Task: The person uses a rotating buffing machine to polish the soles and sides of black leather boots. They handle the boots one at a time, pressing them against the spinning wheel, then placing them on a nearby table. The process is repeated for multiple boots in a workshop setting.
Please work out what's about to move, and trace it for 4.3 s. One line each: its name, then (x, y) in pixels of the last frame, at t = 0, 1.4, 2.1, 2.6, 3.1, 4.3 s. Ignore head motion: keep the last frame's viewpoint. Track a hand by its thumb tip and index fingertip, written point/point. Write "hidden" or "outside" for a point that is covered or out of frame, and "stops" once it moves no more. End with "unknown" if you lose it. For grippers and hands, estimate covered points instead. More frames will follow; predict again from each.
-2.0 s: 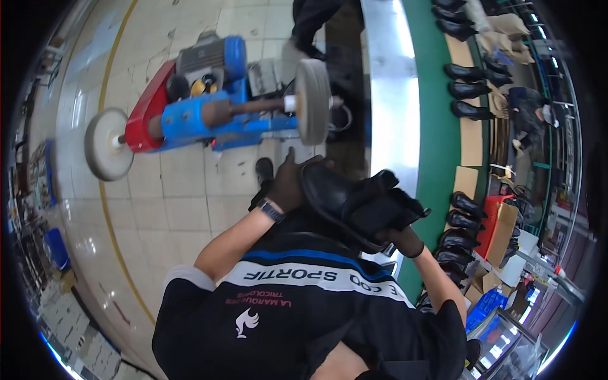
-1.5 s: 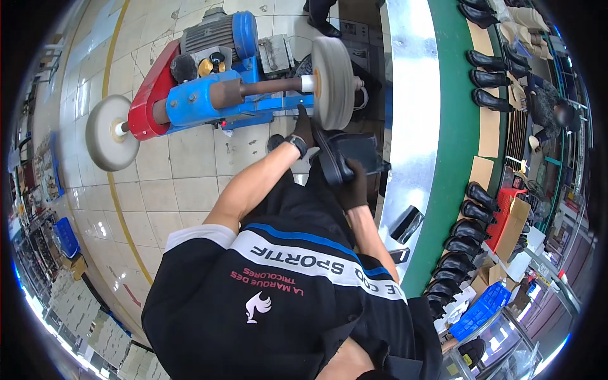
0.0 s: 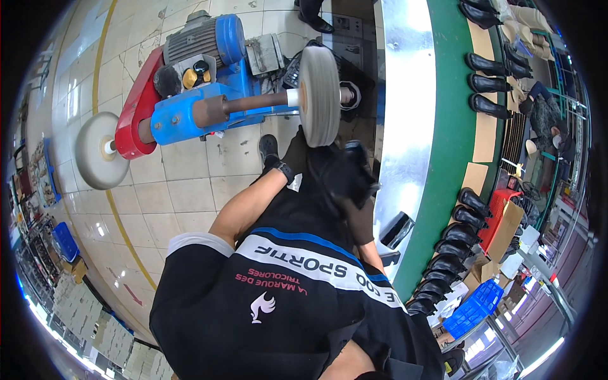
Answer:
black leather ankle boot: (342, 173) (355, 184) (312, 172) (320, 183) (329, 191) (314, 181)
left hand: (306, 126)/(325, 128) (374, 213)/(389, 210) (300, 112)/(315, 120) (298, 145)/(301, 146) (315, 145)/(319, 139) (298, 164)/(305, 144)
right hand: (340, 196)/(343, 180) (324, 182)/(327, 168) (319, 150)/(307, 145) (317, 213)/(346, 173) (336, 197)/(336, 177) (349, 182)/(319, 178)

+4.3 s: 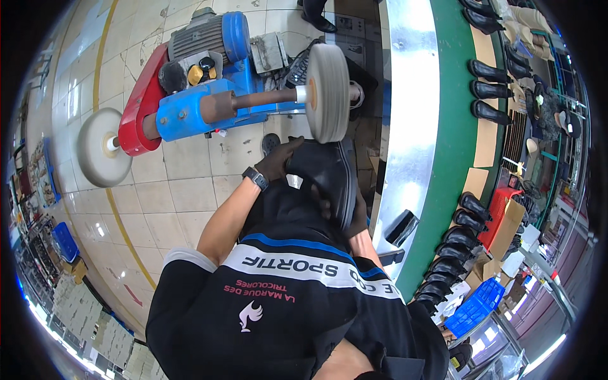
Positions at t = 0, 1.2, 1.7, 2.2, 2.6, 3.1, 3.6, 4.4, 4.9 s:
black leather ankle boot: (329, 176) (383, 187) (489, 185) (485, 193) stops
black leather ankle boot: (490, 113) (490, 113) (490, 113) (490, 113) (490, 113) (483, 127) (454, 213) (347, 180) (340, 178)
left hand: (305, 162)/(312, 143) (319, 179)/(325, 171) (480, 140)/(481, 131) (405, 137)/(399, 135) (393, 147)/(389, 140) (395, 145)/(402, 131) (424, 161)/(431, 172) (304, 117)/(327, 120) (298, 114)/(327, 124)
right hand: (356, 180)/(326, 176) (388, 182)/(386, 172) (461, 199)/(459, 191) (461, 181)/(463, 180) (488, 122)/(489, 136) (481, 125)/(482, 120) (473, 224)/(501, 184) (345, 202)/(345, 191) (329, 209)/(333, 191)

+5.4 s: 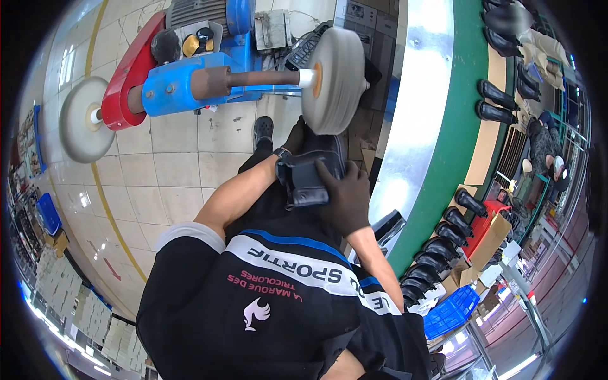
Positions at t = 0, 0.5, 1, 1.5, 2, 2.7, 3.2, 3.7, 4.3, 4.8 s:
black leather ankle boot: (313, 171) (329, 182) (338, 175) (302, 139) (323, 149) (316, 174) (347, 160) (336, 155) (333, 173) (328, 181)
left hand: (312, 116)/(332, 125) (307, 124)/(326, 133) (309, 113)/(324, 115) (263, 103)/(271, 102) (292, 113)/(293, 112) (337, 155)/(347, 158) (312, 207)/(321, 206) (324, 122)/(330, 113) (312, 116)/(312, 119) (302, 137)/(302, 129)
right hand: (322, 202)/(322, 161) (330, 221)/(343, 191) (345, 198)/(335, 186) (338, 146)/(326, 142) (358, 159)/(340, 152) (301, 159)/(296, 149) (322, 164)/(309, 165) (332, 154)/(321, 146) (332, 175)/(320, 169) (323, 188)/(318, 177)

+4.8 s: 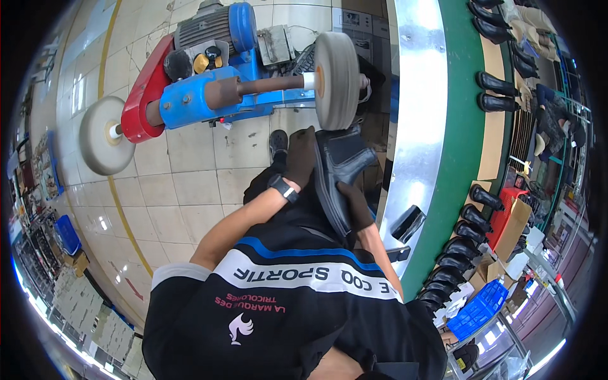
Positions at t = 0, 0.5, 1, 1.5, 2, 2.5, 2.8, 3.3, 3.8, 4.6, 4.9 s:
black leather ankle boot: (342, 176) (333, 166) (353, 170) (339, 157) (328, 150) (318, 133) (330, 144) (501, 180) (500, 186) (490, 189) (490, 189)
black leather ankle boot: (498, 104) (498, 104) (498, 104) (498, 104) (498, 104) (498, 104) (498, 104) (498, 104) (498, 104) (492, 158) (395, 148)
left hand: (312, 138)/(312, 130) (302, 126)/(321, 132) (325, 138)/(332, 120) (325, 111)/(338, 113) (311, 141)/(319, 124) (284, 134)/(298, 126) (281, 138)/(288, 133) (444, 72)/(443, 83) (343, 124)/(335, 132) (446, 113)/(441, 124) (376, 138)/(378, 151)
right hand: (338, 183)/(332, 175) (334, 208)/(349, 165) (371, 186)/(342, 167) (363, 166)/(335, 149) (358, 162)/(337, 154) (335, 136)/(331, 133) (327, 137)/(335, 130) (472, 190)/(470, 186) (469, 161)/(468, 167) (466, 158)/(469, 148) (417, 205)/(428, 200)

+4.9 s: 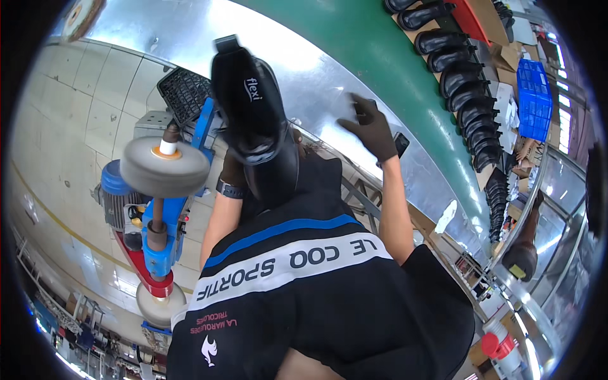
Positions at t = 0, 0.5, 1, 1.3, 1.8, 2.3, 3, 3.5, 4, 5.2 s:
black leather ankle boot: (255, 119) (145, 322) (173, 309) (168, 269) (173, 250) (192, 217) (251, 236) (254, 170) (246, 180) (246, 154)
black polishing wax block: (351, 120) (329, 113) (230, 165) (230, 163) (229, 162) (319, 74) (302, 111) stops
left hand: (240, 128)/(259, 125) (141, 292)/(150, 282) (180, 286)/(189, 278) (172, 260)/(183, 244) (176, 244)/(182, 229) (188, 221)/(193, 207) (202, 197)/(225, 199) (191, 156)/(208, 133) (186, 165)/(197, 144) (221, 146)/(218, 138)
right hand: (339, 124)/(351, 98) (328, 133)/(345, 105) (236, 185)/(232, 154) (236, 184)/(235, 157) (234, 181)/(234, 154) (314, 85)/(333, 68) (310, 236)/(272, 198) (278, 170)/(270, 169) (267, 185)/(264, 173) (260, 160)/(258, 150)

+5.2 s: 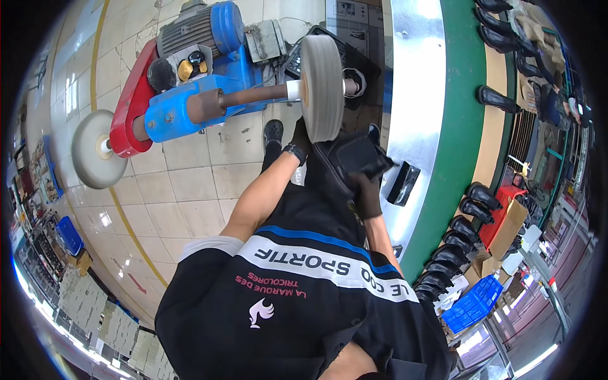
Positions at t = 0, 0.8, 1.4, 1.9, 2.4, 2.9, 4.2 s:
black leather ankle boot: (350, 161) (317, 170) (325, 179) (313, 158) (320, 165) (319, 184) (311, 161)
left hand: (323, 127)/(324, 119) (347, 134)/(337, 139) (309, 203)/(317, 193) (300, 108)/(313, 114) (297, 139)/(292, 139) (308, 132)/(316, 136) (293, 145)/(299, 128)
right hand: (352, 175)/(351, 167) (297, 186)/(303, 161) (329, 164)/(316, 162) (318, 145)/(309, 142) (318, 201)/(340, 165) (323, 204)/(338, 163) (340, 159)/(308, 155)

